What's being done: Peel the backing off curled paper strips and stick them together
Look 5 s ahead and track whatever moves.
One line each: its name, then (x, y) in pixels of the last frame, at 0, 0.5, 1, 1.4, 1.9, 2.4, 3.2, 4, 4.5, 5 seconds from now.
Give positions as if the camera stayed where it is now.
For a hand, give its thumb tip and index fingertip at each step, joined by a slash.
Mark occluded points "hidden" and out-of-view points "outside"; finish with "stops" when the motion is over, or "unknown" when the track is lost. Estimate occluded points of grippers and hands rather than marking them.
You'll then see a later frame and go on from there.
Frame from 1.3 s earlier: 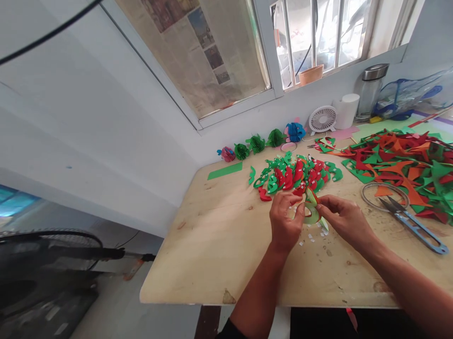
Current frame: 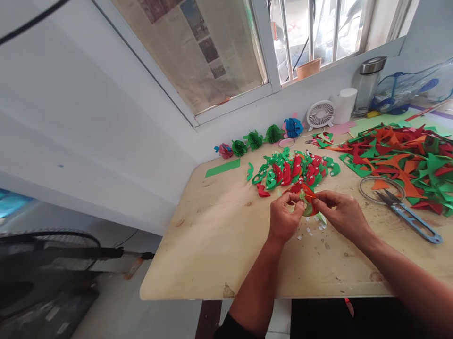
light green and red layered wavy paper strips: (306, 201) (309, 200) (311, 201) (312, 204) (311, 207) stops
left hand: (302, 203)/(304, 205) (306, 205)/(308, 205) (308, 204)/(307, 194) (312, 210)/(309, 201) (312, 214)/(308, 204) (309, 215)/(308, 205) stops
right hand: (314, 201)/(309, 204) (312, 201)/(310, 204) (312, 198)/(310, 205) (313, 202)/(310, 203) (314, 209)/(313, 210) (314, 208)/(310, 210) (313, 209)/(311, 213) (312, 210)/(308, 213) (309, 209)/(305, 208) (312, 207)/(314, 212)

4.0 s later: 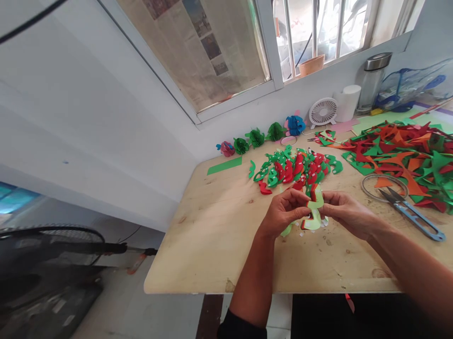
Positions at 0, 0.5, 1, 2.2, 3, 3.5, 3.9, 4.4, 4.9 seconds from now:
left hand: (312, 212)/(309, 203) (312, 213)/(309, 204) (314, 212)/(307, 204) (314, 210)/(307, 203) (315, 210)/(308, 204) (314, 210)/(310, 200) (310, 206)/(308, 199) (307, 206)/(308, 201) (305, 204)/(305, 198)
right hand: (314, 207)/(310, 210) (311, 206)/(307, 205) (314, 204)/(316, 209) (313, 200)/(315, 203) stops

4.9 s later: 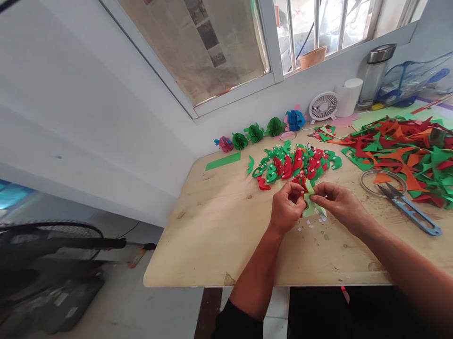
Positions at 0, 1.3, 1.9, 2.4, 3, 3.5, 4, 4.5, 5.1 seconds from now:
left hand: (303, 200)/(304, 194) (305, 197)/(306, 192) (300, 197)/(303, 191) (300, 197)/(303, 192) (304, 197)/(308, 193) (305, 198)/(312, 194) (305, 199)/(312, 195) (309, 199)/(315, 194) (305, 202)/(315, 196)
right hand: (308, 197)/(311, 198) (313, 198)/(313, 204) (316, 199)/(315, 204) (318, 199)/(317, 204) (310, 198)/(317, 206) (315, 201)/(318, 207) (316, 200)/(319, 208) (312, 200)/(319, 207) (316, 202)/(321, 208)

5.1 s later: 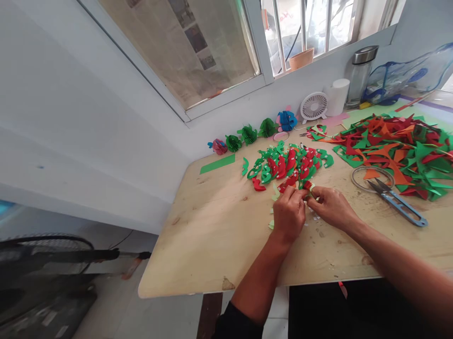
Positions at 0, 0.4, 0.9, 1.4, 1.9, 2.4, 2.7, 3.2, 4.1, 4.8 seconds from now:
light green and red layered wavy paper strips: (307, 192) (307, 192) (308, 193) (306, 194) (305, 197) (301, 193) stops
left hand: (299, 200)/(309, 194) (298, 200)/(309, 195) (297, 201)/(309, 197) (296, 200)/(305, 200) (294, 199)/(302, 201) (295, 195)/(298, 194) (298, 193)/(297, 192) stops
right hand: (310, 200)/(315, 206) (310, 201)/(316, 207) (311, 204)/(318, 208) (312, 204)/(321, 208) (312, 204)/(322, 208) (302, 195)/(313, 209) (304, 192)/(305, 196) (300, 197)/(301, 196) stops

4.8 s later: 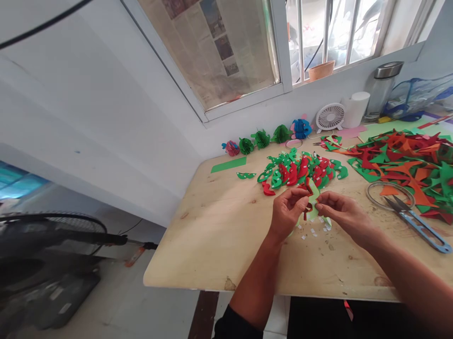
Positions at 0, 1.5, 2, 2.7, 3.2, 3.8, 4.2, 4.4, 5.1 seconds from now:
light green and red layered wavy paper strips: (312, 200) (310, 201) (313, 202) (319, 205) (323, 210) (326, 211) (321, 206) (312, 198) (306, 197)
left hand: (310, 198)/(310, 197) (312, 201)/(308, 198) (313, 201)/(310, 199) (317, 206)/(316, 201) (325, 209)/(320, 204) (325, 214)/(324, 207) (320, 207)/(315, 201) (313, 199)/(305, 195) (307, 196)/(298, 192)
right hand: (313, 204)/(315, 207) (314, 204)/(314, 207) (316, 201)/(316, 205) (321, 198)/(324, 209) (323, 196)/(323, 203) (323, 196)/(324, 201) (324, 194)/(319, 199) (313, 204)/(315, 210) (310, 208)/(316, 215)

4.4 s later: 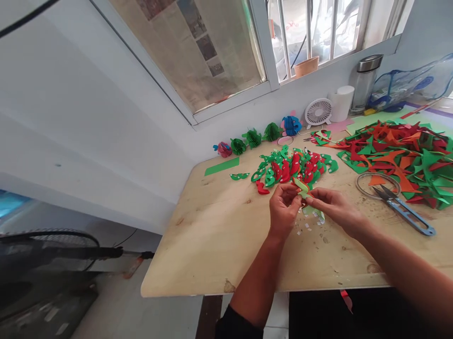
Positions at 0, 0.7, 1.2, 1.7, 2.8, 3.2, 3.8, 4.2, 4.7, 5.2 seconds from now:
light green and red layered wavy paper strips: (303, 194) (298, 193) (306, 187) (309, 182) (310, 180) (308, 182) (308, 183) (308, 183) (304, 184) (300, 189)
left hand: (305, 195)/(297, 191) (298, 192)/(290, 188) (310, 198)/(303, 197) (313, 203)/(309, 195) (304, 197)/(305, 194) (303, 197)/(306, 196) (301, 198)/(305, 199) (301, 193)/(304, 194) (302, 196)/(301, 200) (306, 200)/(304, 202)
right hand: (304, 200)/(307, 205) (302, 204)/(308, 210) (308, 196)/(311, 203) (312, 194)/(312, 198) unknown

